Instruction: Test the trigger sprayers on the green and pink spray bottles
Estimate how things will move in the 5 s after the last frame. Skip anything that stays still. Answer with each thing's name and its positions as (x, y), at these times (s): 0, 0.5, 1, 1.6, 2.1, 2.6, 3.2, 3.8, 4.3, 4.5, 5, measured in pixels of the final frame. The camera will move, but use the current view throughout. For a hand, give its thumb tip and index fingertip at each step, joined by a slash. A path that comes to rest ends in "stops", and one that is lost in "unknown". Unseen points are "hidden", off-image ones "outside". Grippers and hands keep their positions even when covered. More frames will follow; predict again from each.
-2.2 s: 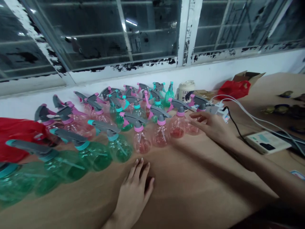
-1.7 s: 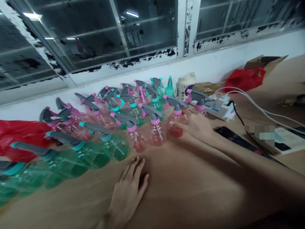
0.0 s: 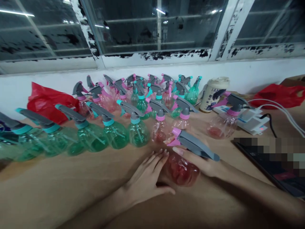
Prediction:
pink spray bottle with grey trigger head: (185, 162) (184, 153) stops
left hand: (174, 194)/(168, 155) (168, 178)/(166, 155) stops
right hand: (176, 149)/(173, 148) (175, 146)/(172, 142) (175, 144)/(178, 146) (177, 146)/(172, 142) (176, 144)/(176, 145) (178, 142)/(179, 150) (178, 145)/(174, 144) (179, 143)/(176, 148) (178, 144)/(175, 144) (178, 143)/(173, 137) (178, 143)/(173, 137)

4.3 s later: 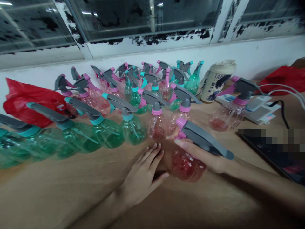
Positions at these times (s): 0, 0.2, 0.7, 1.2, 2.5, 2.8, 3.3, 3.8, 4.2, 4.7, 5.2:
pink spray bottle with grey trigger head: (190, 156) (189, 156) (188, 155) (191, 156) (191, 155) (192, 156) (192, 156) (192, 156) (210, 148) (212, 117) (205, 113)
left hand: (167, 175)/(164, 152) (168, 175)/(164, 152) (168, 175)/(165, 152) (168, 175)/(165, 151) (167, 175)/(165, 152) (167, 175)/(164, 153) (167, 175)/(164, 153) (167, 174)/(163, 152) (166, 172)/(163, 151) (164, 170)/(164, 151) (162, 167)/(164, 150)
right hand: (177, 143)/(173, 143) (177, 142)/(171, 135) (177, 142)/(171, 134) (179, 141)/(178, 147) (184, 145)/(176, 143) (180, 145)/(182, 149) (178, 146)/(172, 140) (180, 172)/(176, 144) (207, 159)/(209, 136) (208, 117)/(213, 110) (205, 111)/(208, 103)

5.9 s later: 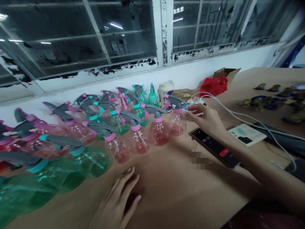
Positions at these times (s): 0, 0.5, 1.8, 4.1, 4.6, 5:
pale pink spray bottle with grey trigger head: (178, 118) (178, 119) (129, 182) (127, 182) (120, 185) (121, 185)
left hand: (134, 195)/(138, 175) (154, 193)/(159, 176) (138, 205)/(122, 173) (125, 216)/(125, 186) stops
right hand: (185, 113)/(187, 111) (176, 112)/(177, 113) (116, 194)/(115, 164) (120, 175)/(116, 172) (111, 178)/(109, 175) (113, 177)/(110, 170)

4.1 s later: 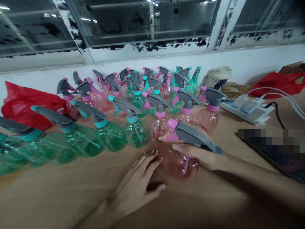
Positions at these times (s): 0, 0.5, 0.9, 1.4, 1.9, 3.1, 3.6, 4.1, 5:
right hand: (174, 147)/(170, 143) (173, 146)/(169, 143) (173, 146)/(167, 139) (172, 145)/(172, 146) (174, 148)/(168, 143) (175, 142)/(182, 150) (175, 146)/(171, 137) (176, 144)/(172, 146) (175, 167)/(166, 130)

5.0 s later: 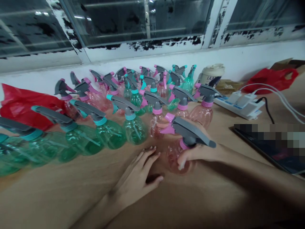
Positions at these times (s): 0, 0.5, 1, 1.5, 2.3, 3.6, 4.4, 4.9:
pale pink spray bottle with grey trigger head: (183, 149) (185, 150) (244, 135) (230, 109) (227, 111) stops
green spray bottle with grey trigger head: hidden hidden hidden hidden hidden outside (21, 219) (148, 173)
left hand: (158, 176)/(160, 154) (158, 174)/(159, 153) (164, 173)/(169, 156) (188, 176)/(196, 158) (171, 176)/(177, 158) outside outside/(15, 208) (165, 195)/(145, 159)
right hand: (172, 159)/(163, 126) (184, 154)/(182, 140) (248, 134)/(242, 126) (231, 104)/(227, 102) (244, 129)/(238, 122) outside (70, 220)/(73, 183) (127, 173)/(131, 146)

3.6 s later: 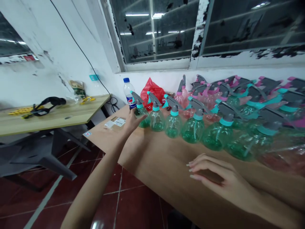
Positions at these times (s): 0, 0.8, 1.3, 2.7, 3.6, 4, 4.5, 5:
green spray bottle with grey trigger head: (141, 113) (192, 152) outside outside outside outside outside outside
left hand: (146, 115)/(139, 109) (200, 168)/(187, 143) outside (297, 211)/(282, 175) (287, 208)/(280, 177) (288, 204)/(283, 176) (285, 202)/(282, 176) (286, 201)/(284, 176)
right hand: (196, 176)/(192, 175) (222, 175)/(219, 151) outside outside outside outside unknown

